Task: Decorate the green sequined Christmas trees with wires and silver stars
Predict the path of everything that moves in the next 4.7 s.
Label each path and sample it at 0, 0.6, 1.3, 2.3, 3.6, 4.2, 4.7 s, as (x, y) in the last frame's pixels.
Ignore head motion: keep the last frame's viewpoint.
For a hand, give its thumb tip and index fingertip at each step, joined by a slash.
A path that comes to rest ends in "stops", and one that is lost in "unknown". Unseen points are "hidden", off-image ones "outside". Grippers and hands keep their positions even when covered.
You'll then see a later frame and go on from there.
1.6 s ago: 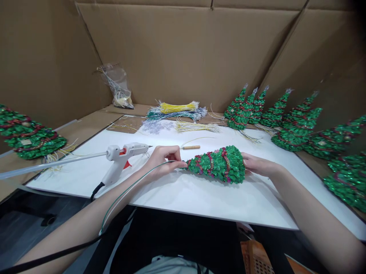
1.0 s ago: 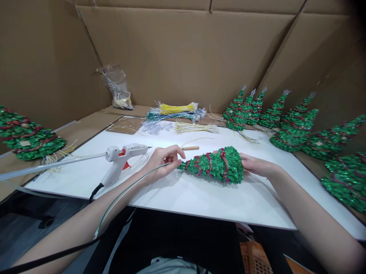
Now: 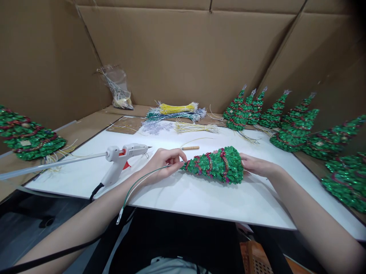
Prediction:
thin green wire: (142, 177) (147, 171) (154, 166) (161, 165) (161, 163) (158, 165) (161, 165)
right hand: (238, 163)/(231, 172) (239, 163)/(238, 173) (239, 163)/(238, 173) (236, 164)/(237, 173) (237, 163)/(233, 171) (237, 163)/(240, 171) (238, 164)/(243, 170)

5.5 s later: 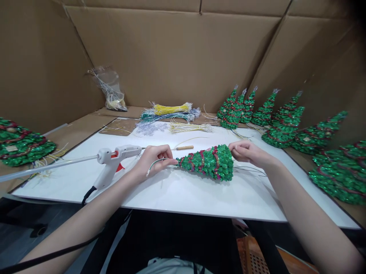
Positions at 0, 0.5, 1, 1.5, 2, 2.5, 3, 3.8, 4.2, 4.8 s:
green sequined Christmas tree: (209, 163) (208, 162) (207, 162) (207, 162) (208, 162) (206, 159) (203, 166) stops
thin green wire: (158, 161) (153, 158) (157, 157) (159, 157) (161, 160) (161, 158) (159, 156) (167, 154) (220, 169) (218, 173)
right hand: (234, 148)/(232, 158) (230, 167)/(227, 159) (228, 167)/(228, 167) (227, 170)/(231, 170) (226, 166)/(230, 168) (222, 162)/(218, 161) (224, 168)/(227, 168) (224, 169)/(228, 168) (227, 173)/(229, 165) (222, 167)/(225, 170)

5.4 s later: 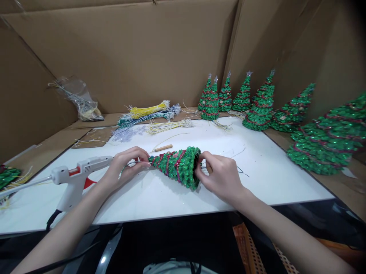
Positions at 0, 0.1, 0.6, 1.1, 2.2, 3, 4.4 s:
thin green wire: (240, 170) (240, 170) (201, 177) (213, 160) (238, 164) hidden (227, 165)
right hand: (201, 162)/(200, 163) (201, 166)/(200, 166) (211, 186)/(209, 187) (208, 174)/(202, 170) (202, 176)/(204, 178) (205, 177)/(207, 178) (239, 172)/(266, 182)

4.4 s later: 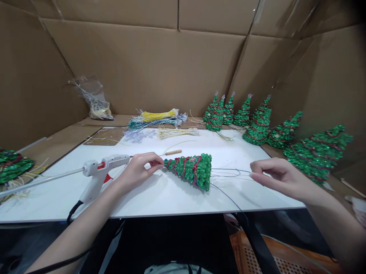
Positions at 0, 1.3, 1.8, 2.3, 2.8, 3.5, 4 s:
green sequined Christmas tree: (191, 170) (182, 165) (182, 165) (190, 171) (190, 172) (192, 171) (192, 168)
thin green wire: (237, 170) (245, 167) (237, 164) (247, 166) (244, 168) (220, 136) (212, 126)
left hand: (162, 165)/(163, 167) (241, 172)/(229, 171) (233, 168)/(233, 169) (166, 164)/(167, 162) (160, 164)/(163, 166) (160, 168)/(162, 171) (160, 174)/(161, 176)
right hand: (248, 176)/(269, 186) (242, 182)/(259, 170) (216, 171)/(211, 164) (219, 166)/(210, 165) (219, 166)/(212, 157) (212, 145)/(203, 153) (205, 136)/(202, 144)

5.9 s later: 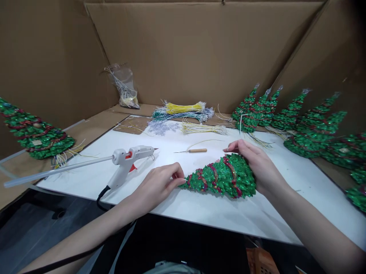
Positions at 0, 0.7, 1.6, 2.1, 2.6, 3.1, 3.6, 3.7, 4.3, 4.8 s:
thin green wire: (241, 124) (269, 129) (273, 129) (272, 130) (272, 130) (273, 130) (277, 130) (276, 131) (278, 130) (266, 126)
white hot glue gun: (129, 159) (129, 159) (129, 159) (129, 159) (129, 159) (129, 159) (129, 159) (129, 159) (130, 158) (144, 157)
left hand: (184, 179)/(182, 182) (183, 180)/(185, 182) (184, 175)/(185, 183) (175, 171)/(184, 186) (181, 175)/(183, 184) (181, 174)/(184, 180) (127, 200)/(137, 197) (111, 196)/(116, 198) (138, 170)/(137, 167) (140, 174)/(145, 178)
right hand: (237, 139)/(229, 151) (259, 140)/(248, 157) (260, 139)/(249, 155) (259, 138)/(248, 154) (259, 138)/(250, 155) (259, 138)/(250, 156) (262, 140)/(251, 156) (262, 140)/(251, 156) (263, 140)/(250, 157) (255, 136)/(247, 154)

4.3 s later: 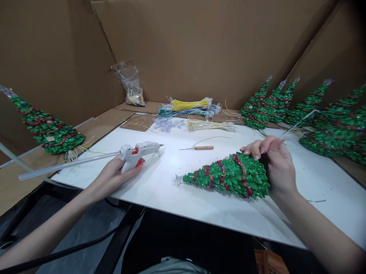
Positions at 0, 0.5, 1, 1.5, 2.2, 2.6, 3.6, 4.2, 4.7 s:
thin green wire: (298, 123) (283, 119) (273, 118) stops
white hot glue gun: (136, 154) (149, 152) (169, 159) (170, 159) (171, 158) (171, 157) (170, 157) (170, 154) (173, 154)
left hand: (144, 166)/(143, 164) (146, 170)/(150, 173) (158, 177)/(158, 180) (159, 176)/(160, 180) (159, 174)/(157, 177) (160, 174)/(156, 177) (159, 173)/(157, 177) (158, 172)/(157, 175) (161, 169)/(156, 174)
right hand: (280, 135)/(263, 154) (270, 131)/(260, 150) (265, 128)/(258, 149) (264, 128)/(261, 148) stops

